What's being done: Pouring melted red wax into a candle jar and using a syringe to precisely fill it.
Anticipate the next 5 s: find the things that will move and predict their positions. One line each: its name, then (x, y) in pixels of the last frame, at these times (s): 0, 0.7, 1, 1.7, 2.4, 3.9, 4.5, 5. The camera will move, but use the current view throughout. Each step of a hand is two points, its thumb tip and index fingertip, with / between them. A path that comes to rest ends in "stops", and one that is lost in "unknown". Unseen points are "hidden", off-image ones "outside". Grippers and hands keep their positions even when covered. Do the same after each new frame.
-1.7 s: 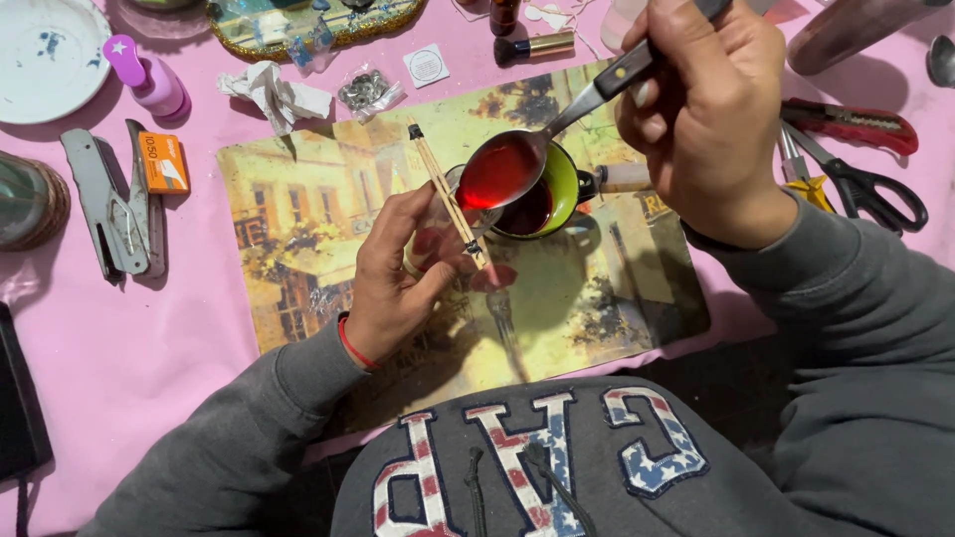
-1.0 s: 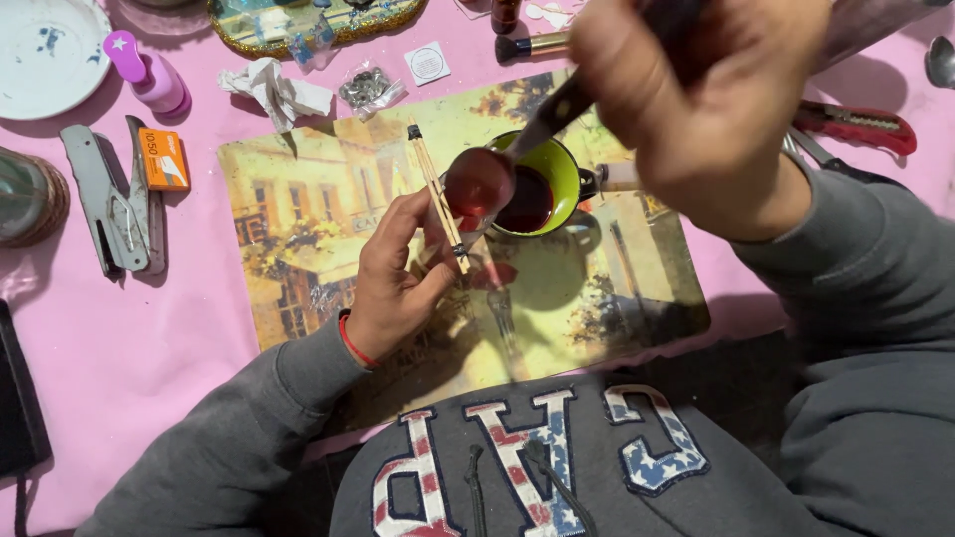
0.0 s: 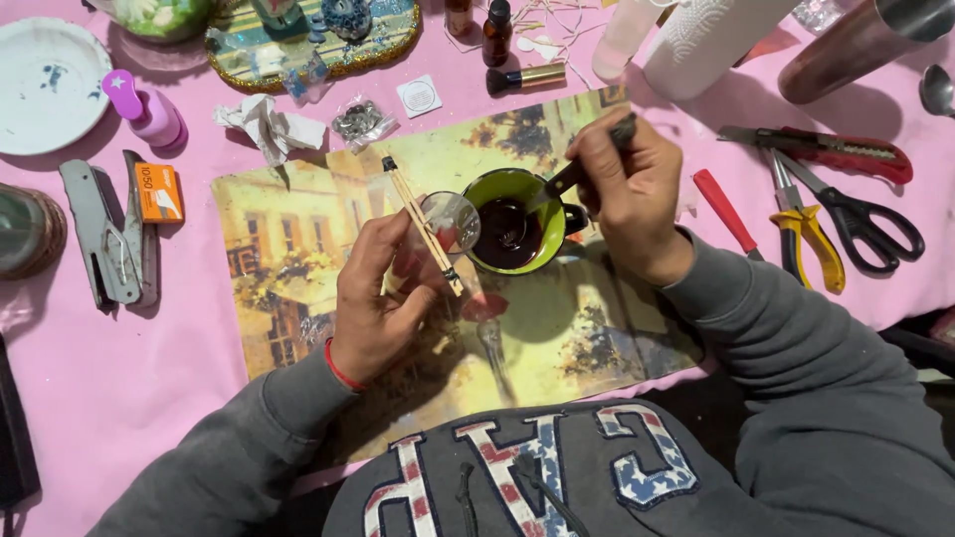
metal spoon with dark handle: (555, 186) (552, 176) (564, 168) (569, 146) (536, 155) (572, 161) (594, 148) (543, 150)
wooden stick wick holder: (422, 225) (436, 219) (442, 214) (451, 213) (445, 214) (431, 200) (446, 203) (449, 207)
left hand: (424, 286)/(421, 212) (444, 286)/(406, 211) (450, 287)/(408, 210) (453, 287)/(414, 210) (454, 289)/(414, 210) (450, 285)/(409, 206) (454, 288)/(418, 209) (458, 289)/(421, 210)
right hand: (586, 138)/(579, 161) (639, 79)/(606, 117) (668, 64)/(632, 104) (691, 23)/(640, 73) (677, 20)/(620, 59) (669, 64)/(633, 102) (715, 35)/(663, 80) (656, 17)/(617, 72)

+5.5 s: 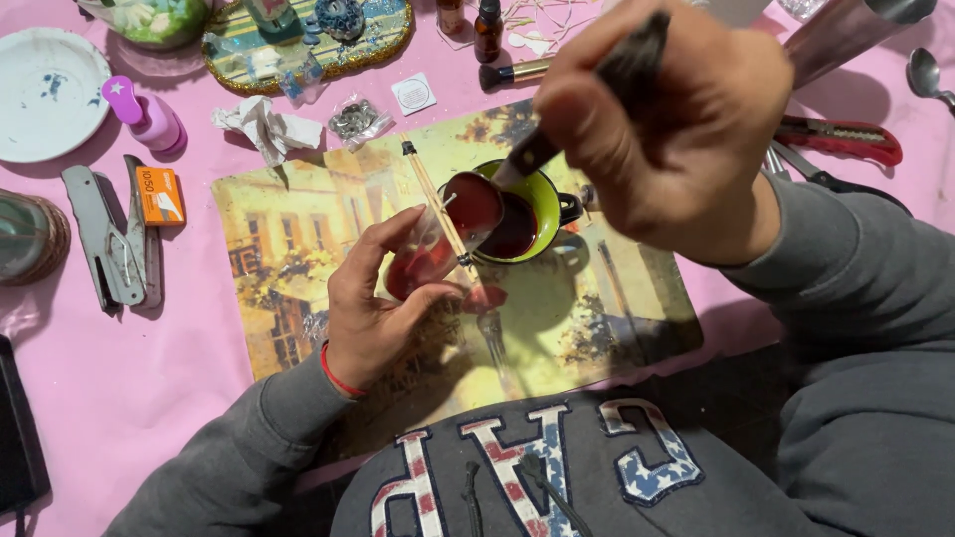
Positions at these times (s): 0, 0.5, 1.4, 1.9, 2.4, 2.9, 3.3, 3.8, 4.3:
metal spoon with dark handle: (515, 169) (577, 107) (542, 184) (555, 168) (590, 148) (535, 149) (517, 200) (594, 119) (545, 182)
clear glass candle jar: (436, 242) (432, 227) (409, 233) (418, 231) (436, 243) (428, 254) (435, 249) (433, 240) (398, 236)
wooden stick wick holder: (439, 209) (408, 197) (370, 211) (388, 215) (425, 223) (440, 222) (438, 224) (399, 223) (354, 213)
left hand: (456, 288)/(415, 212) (437, 285)/(407, 211) (423, 279)/(393, 208) (423, 279)/(397, 212) (427, 290)/(410, 218) (449, 293)/(419, 218) (436, 290)/(419, 219) (434, 291)/(411, 219) (402, 289)/(344, 228)
right hand: (557, 91)/(555, 97) outside/(652, 17) (595, 114)/(572, 145) (645, 69)/(606, 109) (707, 25)/(658, 72) (653, 1)/(607, 62) (569, 158)/(561, 132) outside/(667, 33) (604, 120)/(584, 144)

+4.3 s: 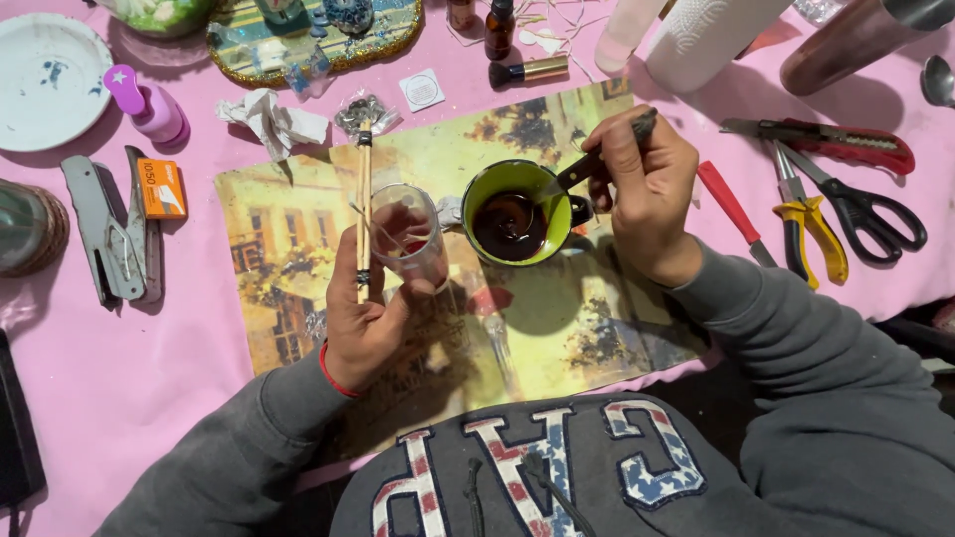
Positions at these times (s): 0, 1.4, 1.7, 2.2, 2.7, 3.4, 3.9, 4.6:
metal spoon with dark handle: (555, 186) (590, 139) (578, 129) (551, 154) (552, 129) (587, 165) (554, 184) (567, 166)
clear glass candle jar: (407, 237) (446, 233) (443, 246) (447, 251) (450, 247) (427, 242) (418, 233) (420, 233)
wooden stick wick holder: (364, 213) (427, 209) (448, 211) (455, 208) (452, 191) (416, 181) (424, 165) (426, 174)
left hand: (409, 290)/(354, 228) (435, 281)/(416, 212) (452, 285)/(428, 212) (457, 285)/(440, 210) (435, 279)/(445, 202) (449, 298)/(437, 221) (412, 266)/(418, 195) (426, 269)/(416, 199)
right hand: (616, 127)/(595, 150) (714, 12)/(658, 62) outside/(657, 41) (666, 16)/(620, 61) outside/(632, 21) (695, 63)/(652, 104) (603, 123)/(583, 148) (660, 77)/(621, 110)

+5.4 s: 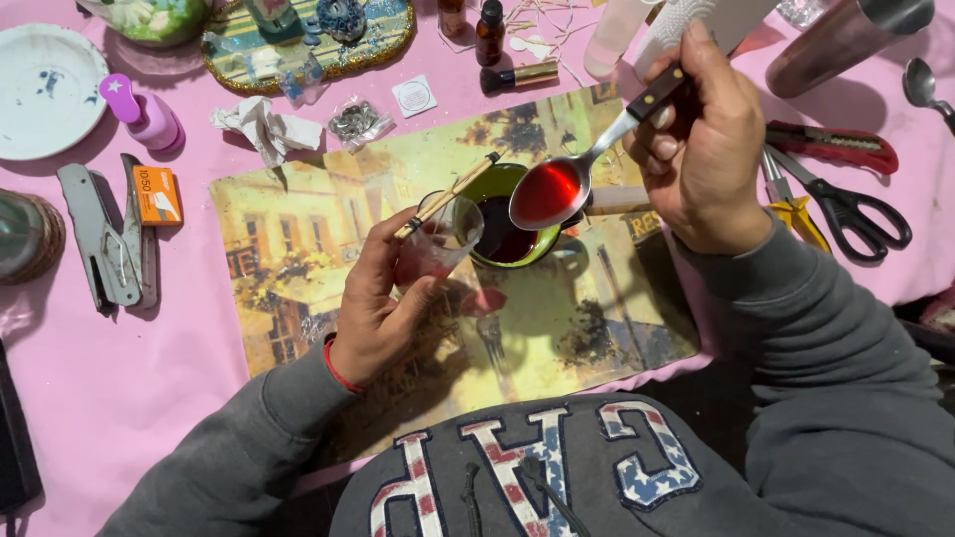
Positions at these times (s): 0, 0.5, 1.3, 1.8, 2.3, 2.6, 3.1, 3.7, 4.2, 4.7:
metal spoon with dark handle: (597, 149) (549, 131) (518, 171) (603, 143) (551, 189) (549, 188) (568, 180) (578, 173) (566, 134) (510, 167)
clear glass candle jar: (437, 242) (440, 248) (443, 242) (434, 234) (422, 225) (424, 225) (426, 227) (429, 228) (436, 242) (442, 240)
wooden stick wick holder: (448, 197) (439, 206) (422, 193) (436, 177) (420, 172) (423, 170) (427, 172) (430, 172) (443, 180) (421, 182)
left hand: (437, 281)/(418, 210) (451, 281)/(426, 210) (449, 283)/(427, 212) (441, 278)/(415, 208) (437, 269)/(404, 187) (433, 272)/(402, 200) (440, 274)/(406, 198) (439, 272)/(408, 200) (452, 283)/(419, 208) (458, 288)/(424, 209)
right hand: (712, 27)/(662, 73) outside/(622, 37) (661, 65)/(595, 78) (739, 39)/(682, 81) (608, 128)/(589, 150) (622, 115)/(598, 142) (670, 96)/(631, 126) (688, 78)/(646, 111) (699, 3)/(649, 49) (620, 74)/(577, 81)

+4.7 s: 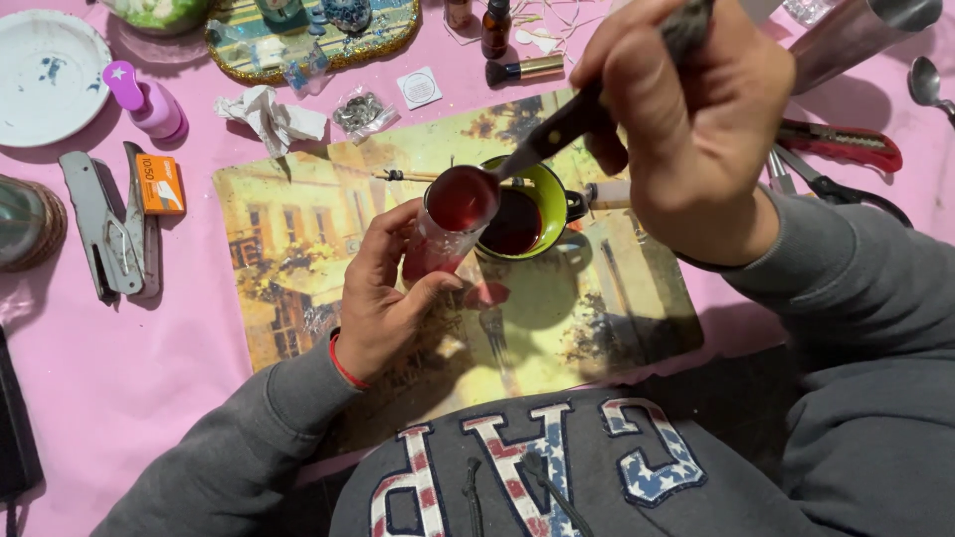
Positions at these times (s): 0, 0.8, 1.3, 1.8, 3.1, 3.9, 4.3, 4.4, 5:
metal spoon with dark handle: (516, 161) (579, 125) (557, 186) (555, 190) (542, 146) (527, 156) (570, 150) (565, 158) (551, 135)
clear glass candle jar: (445, 236) (426, 232) (404, 219) (407, 220) (437, 254) (441, 251) (430, 239) stops
wooden stick wick holder: (424, 178) (419, 175) (393, 160) (391, 171) (414, 205) (408, 207) (415, 195) stops
left hand: (460, 284)/(426, 204) (441, 277)/(418, 201) (433, 259)/(397, 185) (444, 255)/(401, 190) (460, 287)/(416, 216) (460, 288)/(424, 217) (460, 286)/(415, 212) (459, 284)/(413, 212) (454, 280)/(411, 213)
right hand: (631, 66)/(586, 74) (724, 1)/(674, 39) (625, 119)/(600, 142) (630, 119)/(597, 143) (683, 4)/(629, 53) (676, 20)/(606, 60) (693, 39)/(640, 83) (657, 69)/(620, 105) (618, 194)/(614, 150)

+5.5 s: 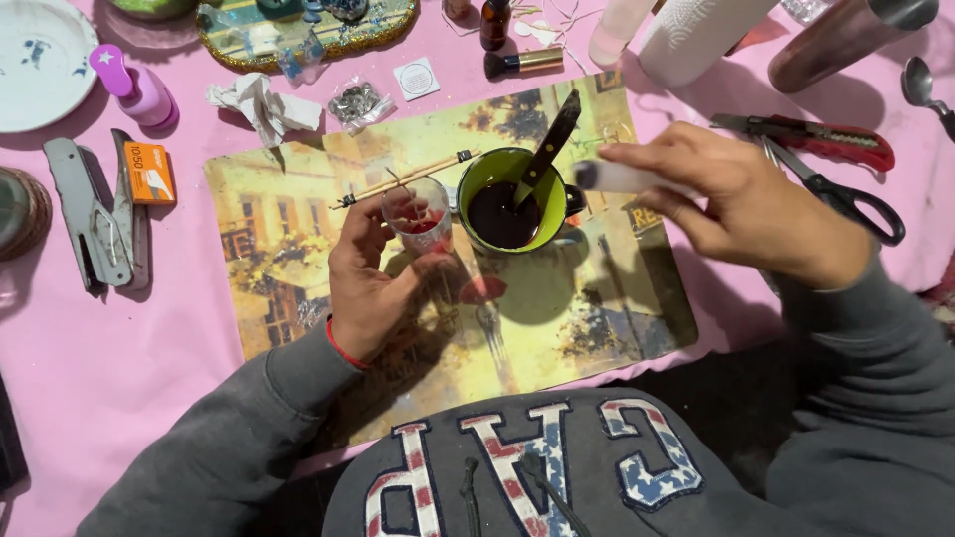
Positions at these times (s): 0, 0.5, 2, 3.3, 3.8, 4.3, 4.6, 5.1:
plastic syringe: (634, 178) (533, 184) (545, 186) (549, 188) (539, 185) stops
left hand: (447, 264)/(407, 196) (447, 273)/(402, 211) (535, 201)/(520, 189) (542, 201)/(522, 182) (530, 198)/(521, 170) (526, 203)/(522, 188) stops
right hand: (649, 200)/(609, 146) (599, 181)/(539, 159) (562, 203)/(543, 186) (569, 195)/(549, 181) (543, 158)/(554, 157) (563, 186)/(546, 176) (564, 186)/(556, 174) (564, 192)/(550, 183)

